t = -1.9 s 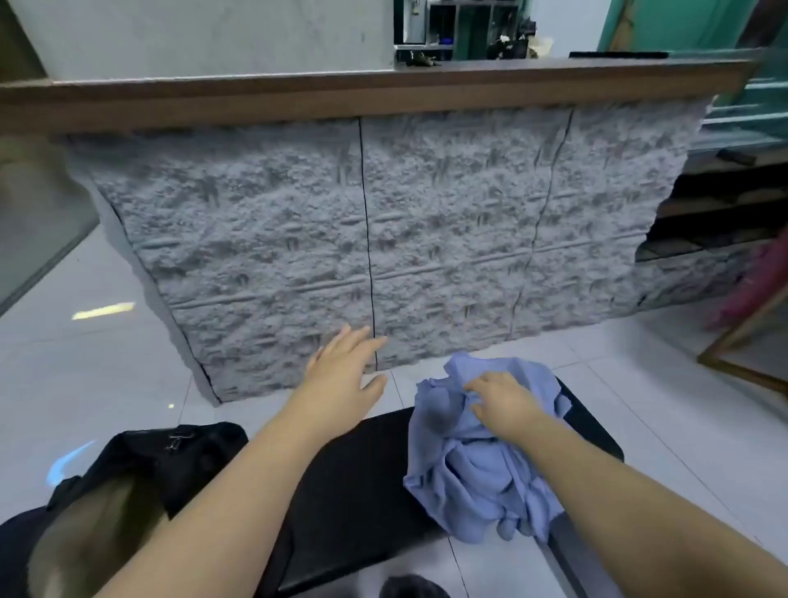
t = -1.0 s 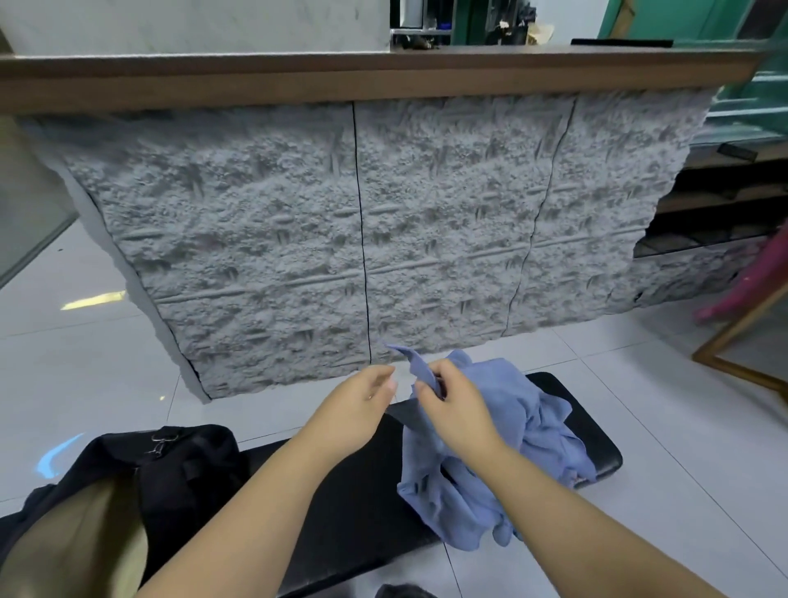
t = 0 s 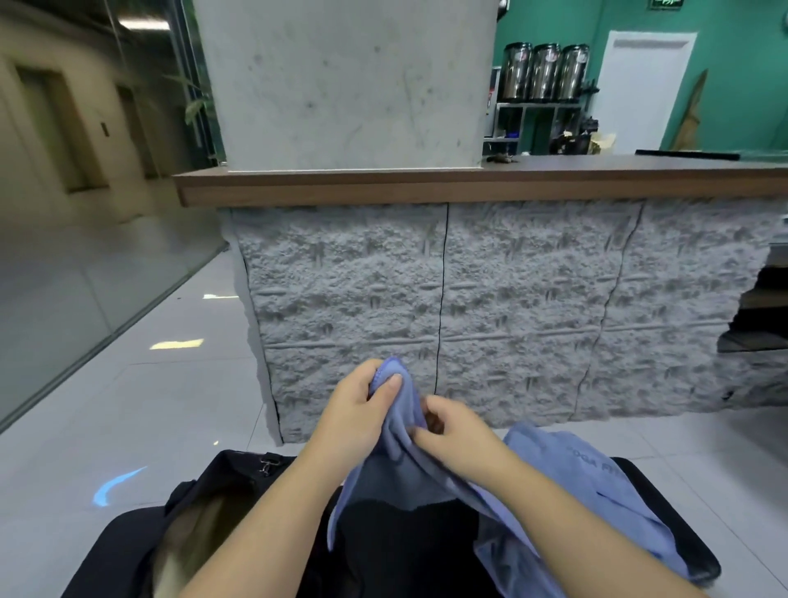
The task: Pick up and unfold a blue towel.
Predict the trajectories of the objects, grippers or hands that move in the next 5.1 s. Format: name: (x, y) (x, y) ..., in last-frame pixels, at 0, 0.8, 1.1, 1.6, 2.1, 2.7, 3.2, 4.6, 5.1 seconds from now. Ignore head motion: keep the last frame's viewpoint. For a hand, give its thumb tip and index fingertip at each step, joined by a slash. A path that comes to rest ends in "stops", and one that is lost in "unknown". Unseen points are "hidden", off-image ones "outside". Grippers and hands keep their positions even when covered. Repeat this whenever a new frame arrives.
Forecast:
blue towel: (412, 466) (368, 451) (367, 463) (368, 509) (390, 502) (381, 492) (400, 536) (375, 528) (365, 544)
left hand: (395, 374)/(402, 384) (287, 328)/(288, 339) (326, 392)/(305, 353) (343, 413)/(357, 418) (369, 432)/(370, 391) (315, 411)/(325, 399) (373, 484)/(377, 442) (376, 444)/(383, 447) (391, 428)/(395, 431)
right hand: (407, 425)/(421, 430) (473, 407)/(459, 402) (432, 413)/(426, 410) (421, 440)/(404, 429) (411, 422)/(405, 428) (433, 442)/(468, 452) (390, 448)/(397, 454) (392, 442)/(383, 466) (384, 442)/(380, 450)

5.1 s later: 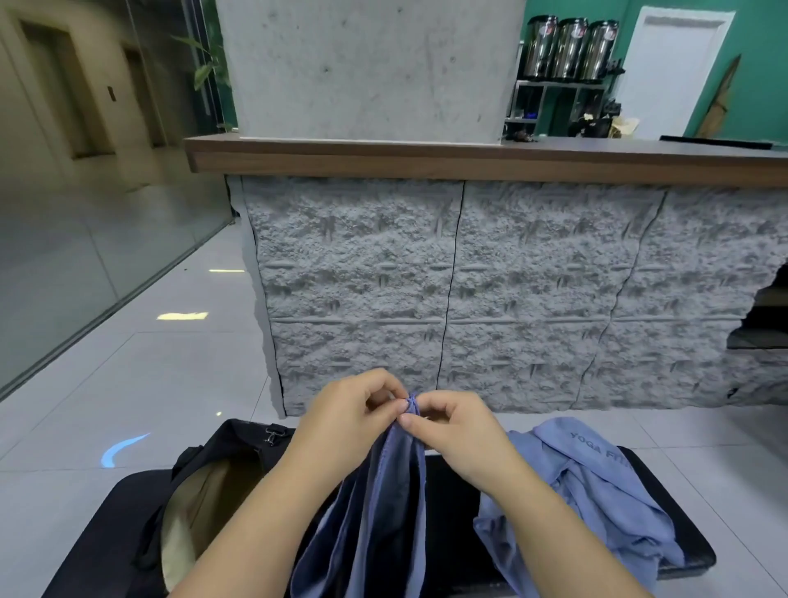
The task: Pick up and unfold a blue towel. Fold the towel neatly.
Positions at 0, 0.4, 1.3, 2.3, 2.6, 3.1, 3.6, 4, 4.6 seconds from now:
blue towel: (376, 512) (401, 452) (434, 355) (391, 367) (399, 381) (401, 438) (394, 468) (395, 486) (383, 499)
left hand: (404, 402)/(409, 404) (425, 331)/(414, 333) (303, 284)/(288, 291) (251, 276)/(234, 299) (253, 291)/(243, 309) (292, 355)/(311, 357) (377, 385)/(393, 389) (404, 400)/(413, 380) (402, 400)/(382, 404)
right hand: (397, 415)/(393, 422) (414, 349)/(424, 360) (554, 211)/(549, 226) (524, 276)/(533, 289) (520, 288)/(526, 301) (489, 326)/(501, 343) (412, 366)/(427, 383) (400, 391)/(402, 410) (387, 416)/(386, 422)

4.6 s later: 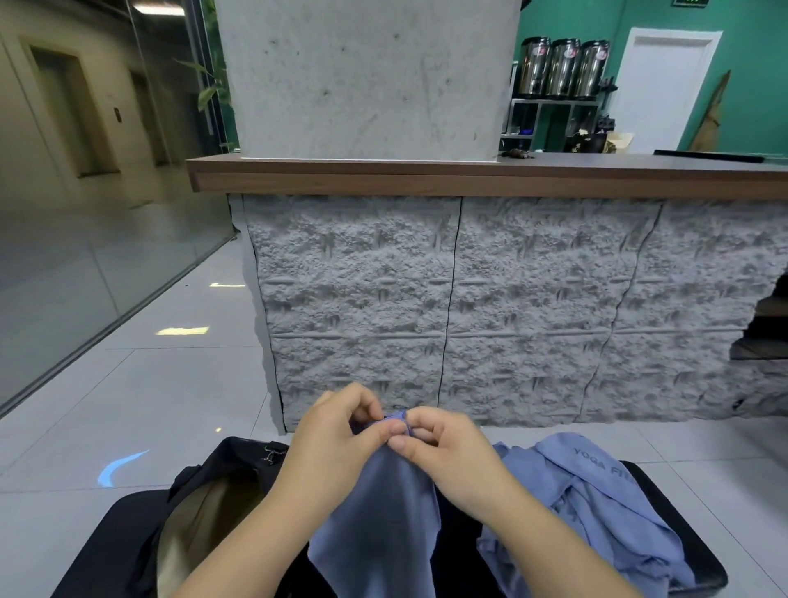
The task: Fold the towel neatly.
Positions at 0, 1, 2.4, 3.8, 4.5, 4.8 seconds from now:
blue towel: (382, 524) (454, 507) (452, 505) (395, 553) (396, 536) (395, 536)
left hand: (401, 421)/(381, 425) (415, 450)/(389, 481) (375, 483)/(371, 466) (357, 481)/(357, 480) (373, 494)/(372, 476) (380, 562)/(382, 536)
right hand: (386, 437)/(385, 444) (465, 409)/(455, 408) (488, 423)/(480, 429) (433, 474)/(435, 481) (428, 487)/(426, 482) (436, 568)/(436, 555)

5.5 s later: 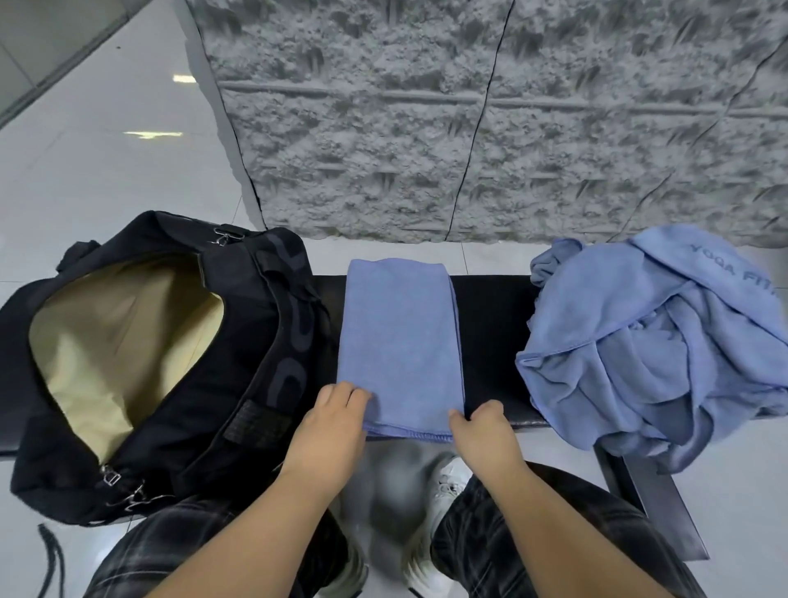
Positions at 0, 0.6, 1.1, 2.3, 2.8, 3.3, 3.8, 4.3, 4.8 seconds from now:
left hand: (354, 450)/(366, 411) (328, 444)/(362, 419) (362, 413)/(361, 413) (371, 397)/(376, 376) (351, 381)/(352, 372) (349, 409)/(355, 407) (364, 386)/(371, 391) (355, 415)/(371, 408) (351, 410)/(372, 385)
right hand: (455, 407)/(473, 417) (469, 424)/(464, 413) (442, 396)/(460, 394) (451, 391)/(448, 359) (450, 384)/(454, 382) (453, 380)/(462, 396) (449, 379)/(483, 405) (428, 397)/(411, 392) (447, 379)/(449, 382)

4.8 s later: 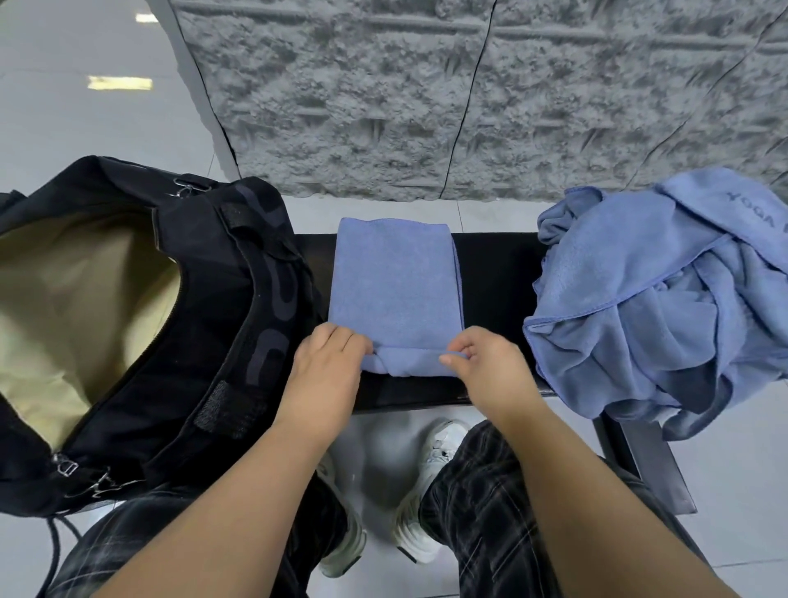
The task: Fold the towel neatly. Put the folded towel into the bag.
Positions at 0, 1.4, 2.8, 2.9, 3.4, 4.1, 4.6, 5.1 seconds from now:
blue towel: (395, 300) (387, 306) (393, 315) (394, 312) (403, 337) (410, 308) (409, 287) (342, 244)
left hand: (342, 383)/(364, 356) (361, 374)/(368, 361) (371, 367)/(389, 336) (374, 355)/(386, 332) (405, 355)/(400, 332) (370, 309)/(355, 297) (365, 310)/(326, 268) (372, 268)/(341, 227)
right hand: (447, 348)/(449, 351) (440, 341)/(434, 342) (428, 331)/(418, 323) (404, 353)/(401, 322) (418, 364)/(420, 350) (408, 364)/(405, 317) (402, 296)/(399, 275) (341, 290)/(361, 260)

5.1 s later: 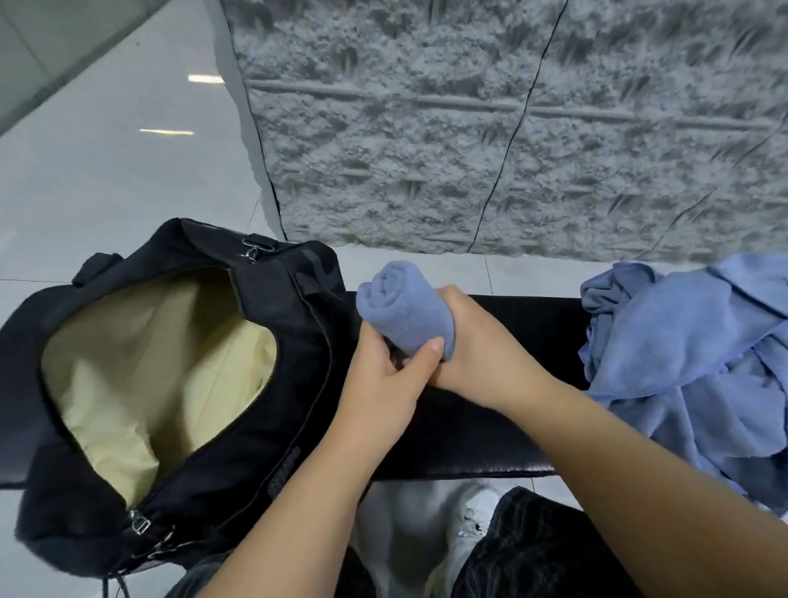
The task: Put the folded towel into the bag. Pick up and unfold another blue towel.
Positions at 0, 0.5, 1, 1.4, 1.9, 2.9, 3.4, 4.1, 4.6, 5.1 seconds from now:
blue towel: (409, 314) (342, 287) (257, 269) (247, 279) (297, 333) (303, 284) (289, 278) (218, 272) stops
black duffel bag with tan lining: (182, 397) (182, 397) (238, 401) (241, 402) (256, 401) (280, 385) (284, 390) (223, 378) stops
left hand: (439, 340)/(407, 297) (294, 268)/(283, 249) (158, 285)/(199, 276) (127, 279)/(161, 264) (100, 236)/(177, 202) (105, 247)/(180, 215) (94, 262)/(179, 238) (251, 292)/(291, 228) (508, 388)/(488, 312) (562, 406)/(556, 340)
right hand: (405, 359)/(427, 331) (271, 297)/(255, 285) (157, 266)/(208, 234) (212, 316)/(207, 265) (244, 350)/(247, 323) (232, 288)/(240, 266) (207, 318)/(215, 278) (333, 348)/(317, 279) (612, 380)/(624, 340) (655, 351)/(664, 309)

